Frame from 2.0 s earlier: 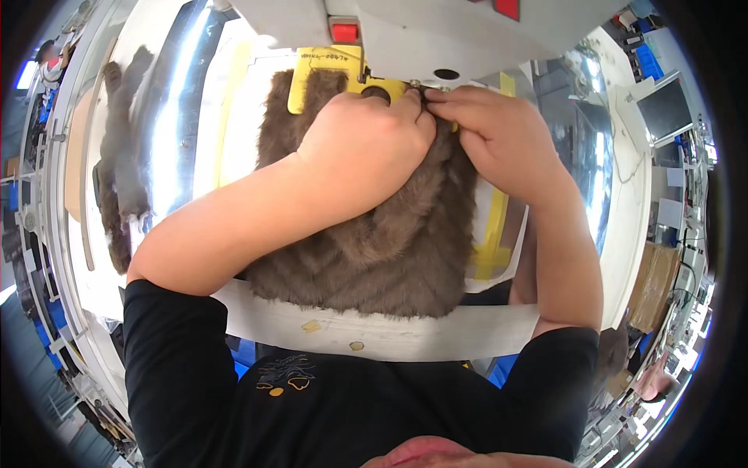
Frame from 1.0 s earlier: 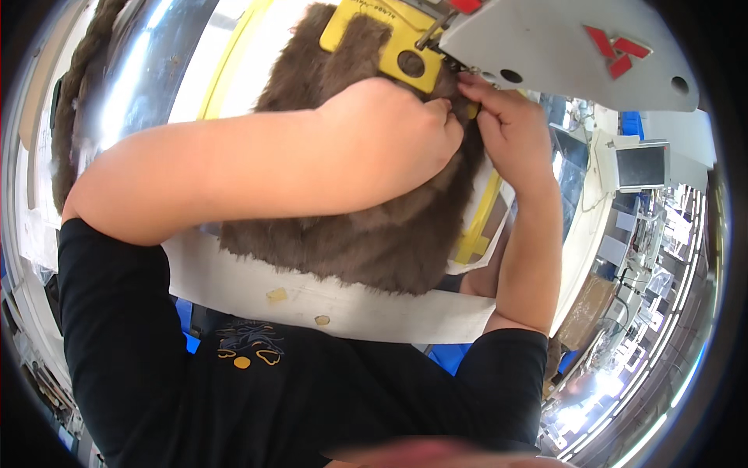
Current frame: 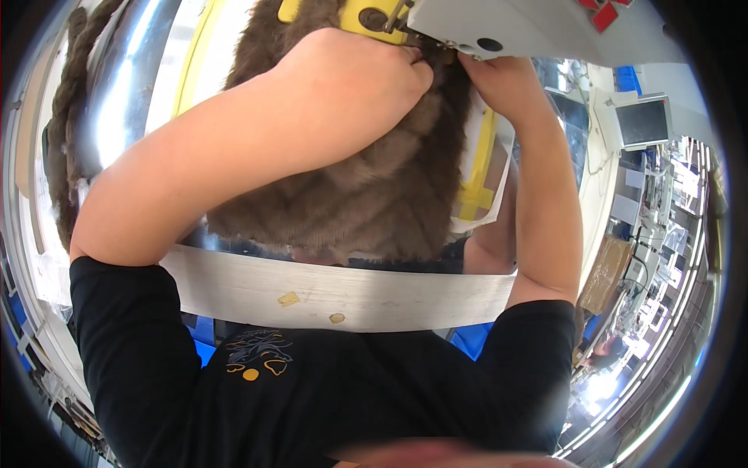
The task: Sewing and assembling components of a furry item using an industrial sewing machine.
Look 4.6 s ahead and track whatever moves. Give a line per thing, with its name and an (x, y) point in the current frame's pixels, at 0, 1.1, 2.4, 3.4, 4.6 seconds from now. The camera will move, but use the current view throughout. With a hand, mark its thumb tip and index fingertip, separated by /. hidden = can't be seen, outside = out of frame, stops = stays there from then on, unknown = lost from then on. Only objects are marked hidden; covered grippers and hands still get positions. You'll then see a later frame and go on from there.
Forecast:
brown fur bag panel with attached handle: (356, 158) (350, 149) (356, 181) (400, 176) (399, 277)
left hand: (383, 82)/(413, 61) (366, 80)/(391, 63) (371, 117)/(403, 96) (404, 216)/(370, 192) (402, 325)/(395, 270)
right hand: (464, 49)/(457, 34) (450, 93)/(422, 69) (450, 116)/(431, 106) (483, 123)/(471, 121) outside

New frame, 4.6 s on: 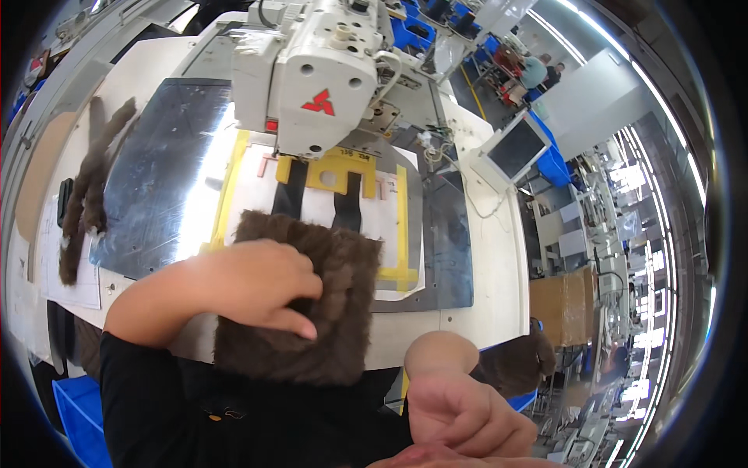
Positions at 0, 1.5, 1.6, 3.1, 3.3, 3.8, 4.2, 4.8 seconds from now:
brown fur bag panel with attached handle: (302, 298) (450, 333) (487, 340) hidden hidden hidden hidden hidden
brown fur bag panel with black straps: hidden hidden hidden (109, 352) (109, 352) (112, 355) (117, 358) (124, 359)
left hand: (310, 333)/(301, 298) (301, 230)/(302, 214) (300, 231)/(299, 221) (58, 231)/(57, 236) (102, 328)/(98, 337) (139, 356)/(130, 342) (134, 356)/(131, 352) (125, 353)/(127, 348)
right hand: outside (471, 307)/(476, 285) (525, 327)/(529, 307) (416, 259)/(413, 252) (408, 255)/(405, 250) (408, 258)/(405, 252) stops

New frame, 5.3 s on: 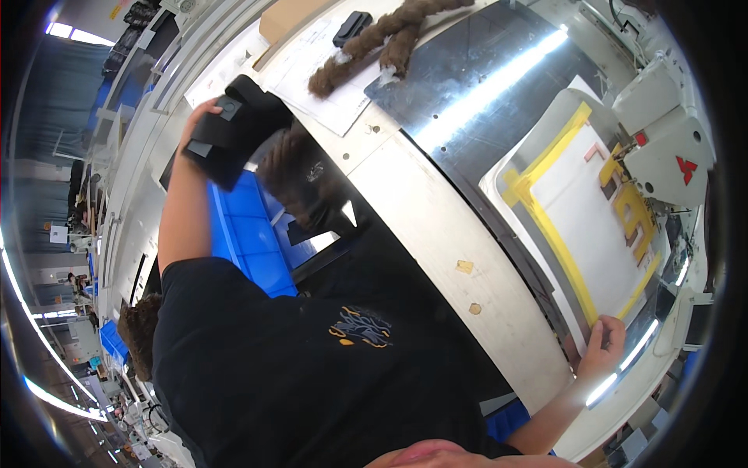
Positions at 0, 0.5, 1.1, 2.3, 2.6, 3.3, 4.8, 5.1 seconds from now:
brown fur bag panel with black straps: (237, 131) (583, 174) (593, 344) (538, 319) (540, 321) (540, 309) (550, 291) (552, 281)
left hand: (218, 104)/(233, 97) (534, 107)/(537, 115) (596, 285)/(607, 209) (544, 246)/(584, 199) (528, 251)/(573, 269) (571, 207)/(581, 175) (572, 162)/(576, 154) (588, 143)/(591, 132)
right hand: (600, 326)/(601, 322) (548, 324)/(586, 299) (623, 414)/(638, 420) (593, 311)/(617, 288) (583, 326)/(608, 300) (608, 286)/(617, 266) (634, 281)/(630, 275) (640, 259)/(642, 249)

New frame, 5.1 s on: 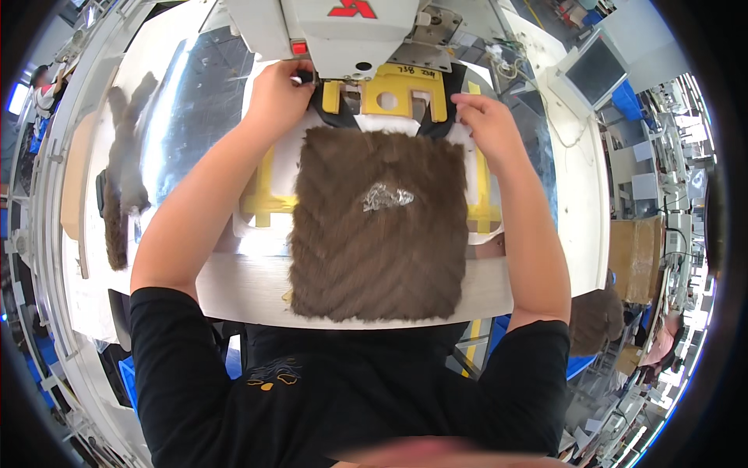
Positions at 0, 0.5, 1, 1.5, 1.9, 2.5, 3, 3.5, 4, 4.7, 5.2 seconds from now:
brown fur bag panel with black straps: (381, 222) (380, 213) (385, 230) (385, 210) (378, 194) (378, 190) (372, 198) (385, 199) (392, 201) (385, 195) (383, 192)
left hand: (311, 87)/(309, 74) (310, 149)/(304, 130) (325, 183)/(326, 157) (322, 161)/(317, 137) (315, 134)/(313, 115) (306, 117)/(307, 97) (301, 124)/(308, 105) (309, 126)/(303, 99) (318, 129)/(319, 107) (310, 121)/(312, 112) (302, 120)/(306, 110)
right hand: (459, 108)/(455, 98) (472, 164)/(473, 139) (460, 205)/(461, 189) (460, 176)/(462, 160) (453, 154)/(453, 139) (452, 134)/(453, 117) (450, 142)/(449, 123) (461, 138)/(460, 109) (466, 136)/(460, 115) (460, 132)/(457, 116) (456, 129)/(452, 114)

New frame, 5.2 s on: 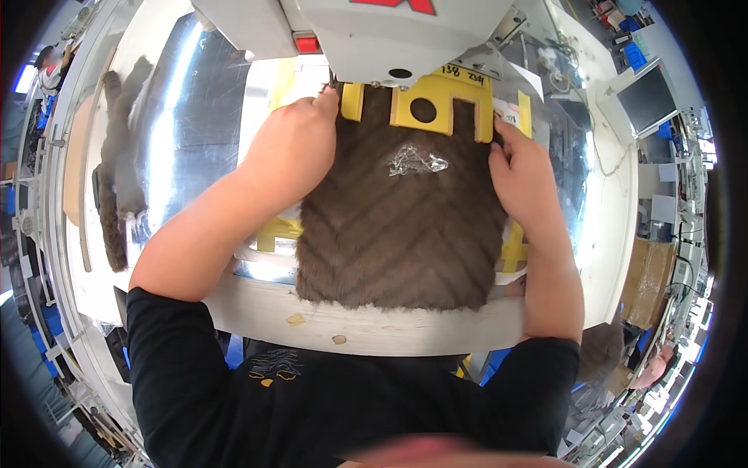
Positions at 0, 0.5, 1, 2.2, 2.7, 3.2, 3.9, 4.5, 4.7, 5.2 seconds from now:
brown fur bag panel with black straps: (406, 201) (405, 203) (405, 202) (419, 271) stops
braided brown fur strip: (115, 164) (115, 164) (115, 164) (122, 189) (340, 102) (407, 172) (427, 268) (300, 227) (344, 244) (387, 305)
left hand: (318, 118)/(323, 105) (319, 121)/(324, 109) (331, 119)/(332, 111) (117, 44)/outside (110, 53)/outside (292, 85)/(322, 68) (362, 322)/(407, 326) (151, 45)/(260, 24) (310, 149)/(367, 106) (402, 248)/(418, 236)
right hand: (499, 146)/(495, 124) (501, 148)/(499, 127) (501, 148)/(501, 123) (467, 187)/(467, 125) (511, 232)/(510, 170) (503, 234)/(500, 176) (491, 237)/(460, 198) (346, 312)/(350, 255) (350, 273)/(358, 218) (434, 283)/(453, 278)

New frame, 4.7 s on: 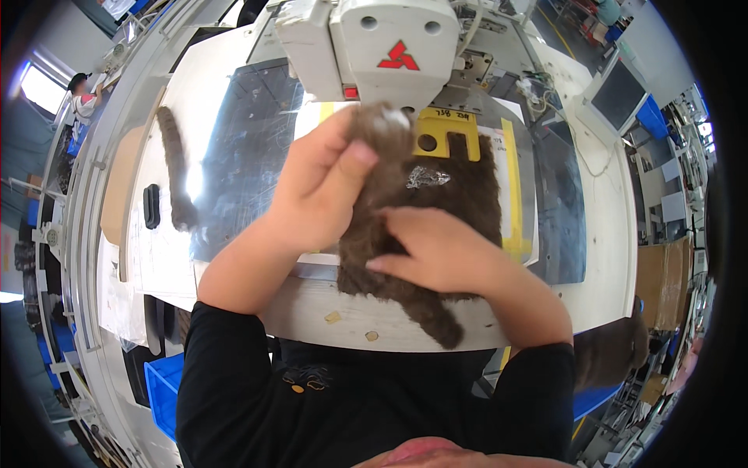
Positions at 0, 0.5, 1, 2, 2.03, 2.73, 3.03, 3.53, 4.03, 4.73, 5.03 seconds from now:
braided brown fur strip: (374, 228) (406, 265) (409, 264) (393, 167) (393, 176) (378, 231) (376, 236) (371, 240) (394, 226) (387, 231) (393, 235)
left hand: (360, 135)/(384, 125) (412, 207)/(422, 203) (411, 181)/(418, 186) (396, 206)/(412, 153) (395, 213)/(414, 160) (422, 183)/(399, 210) (421, 186)/(420, 205) (430, 216)/(424, 207) (415, 210)/(419, 195) (419, 216)/(402, 206) (426, 238)/(423, 210)
right hand: (378, 258)/(383, 221) (438, 235)/(445, 213) (420, 219)/(442, 198) (503, 145)/(512, 136) (496, 150)/(505, 139) (448, 215)/(471, 200) (449, 213)/(474, 200) (461, 209)/(478, 195) (427, 230)/(448, 162) (443, 208)/(466, 202) (450, 222)/(470, 214)

